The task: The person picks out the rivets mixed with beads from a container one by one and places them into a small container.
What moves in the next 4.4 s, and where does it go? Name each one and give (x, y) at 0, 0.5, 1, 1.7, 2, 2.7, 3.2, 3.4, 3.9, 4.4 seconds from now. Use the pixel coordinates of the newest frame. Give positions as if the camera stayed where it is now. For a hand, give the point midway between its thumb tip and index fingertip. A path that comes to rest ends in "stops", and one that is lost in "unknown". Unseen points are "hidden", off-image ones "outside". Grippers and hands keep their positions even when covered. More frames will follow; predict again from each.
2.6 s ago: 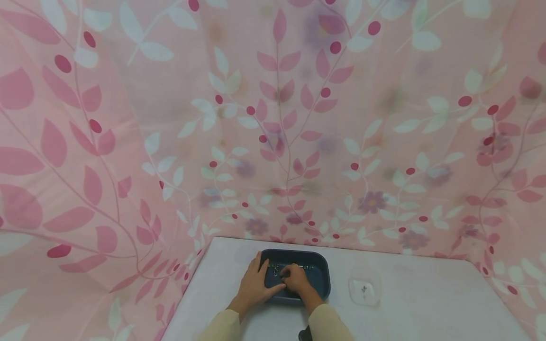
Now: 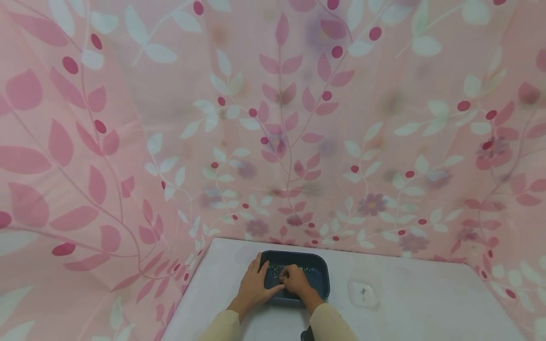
small metal rivet: (282, 277) (288, 271) (303, 266) (341, 261) (358, 264) (377, 273) (377, 280) (377, 280) (373, 279) (369, 280)
right hand: (279, 281) (286, 272) (302, 267) (340, 262) (358, 265) (378, 274) (378, 281) (378, 281) (374, 281) (369, 281)

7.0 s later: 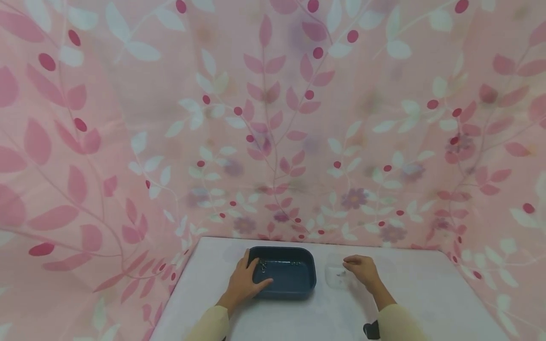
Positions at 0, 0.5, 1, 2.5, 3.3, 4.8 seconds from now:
small metal rivet: (344, 263) (343, 263) (342, 264) (344, 275) stops
right hand: (344, 265) (344, 264) (343, 265) (348, 248) (329, 241) (308, 252)

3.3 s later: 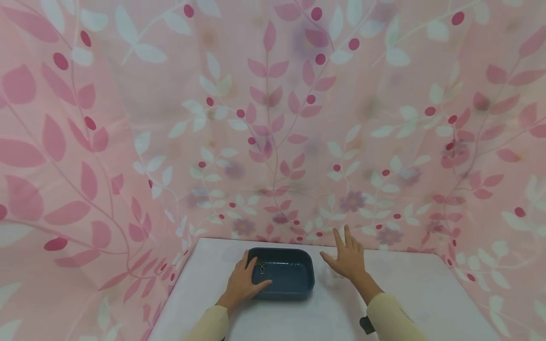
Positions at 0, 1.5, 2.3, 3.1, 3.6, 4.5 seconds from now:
right hand: (327, 243) (307, 253) (296, 253) (277, 255) (269, 265) (263, 275)

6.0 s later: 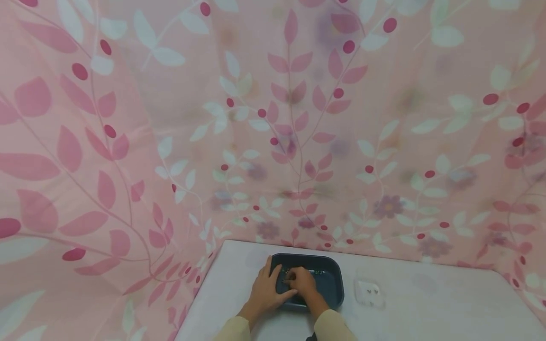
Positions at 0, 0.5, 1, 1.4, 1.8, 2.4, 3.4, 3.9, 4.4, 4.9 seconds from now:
small metal rivet: hidden hidden (291, 276) (292, 276) (290, 275) (302, 279) (312, 276) (311, 274) (324, 269) (345, 271)
right hand: (285, 283) (287, 279) (290, 280) (291, 279) (288, 277) (301, 283) (310, 280) (309, 277) (322, 273) (344, 272)

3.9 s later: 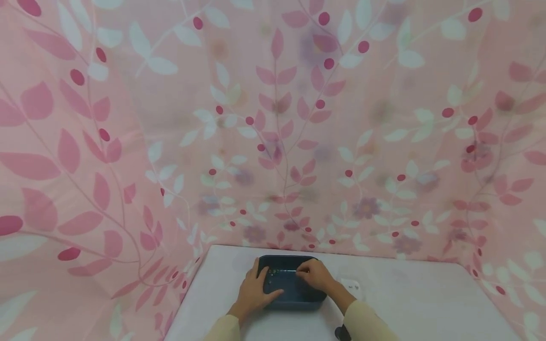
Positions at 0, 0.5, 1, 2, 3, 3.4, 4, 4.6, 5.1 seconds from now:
small metal rivet: (297, 273) (308, 268) (328, 268) (354, 282) (353, 283) stops
right hand: (294, 276) (307, 271) (327, 269) (354, 283) (353, 284) (352, 283) (352, 284) (351, 284) (351, 280)

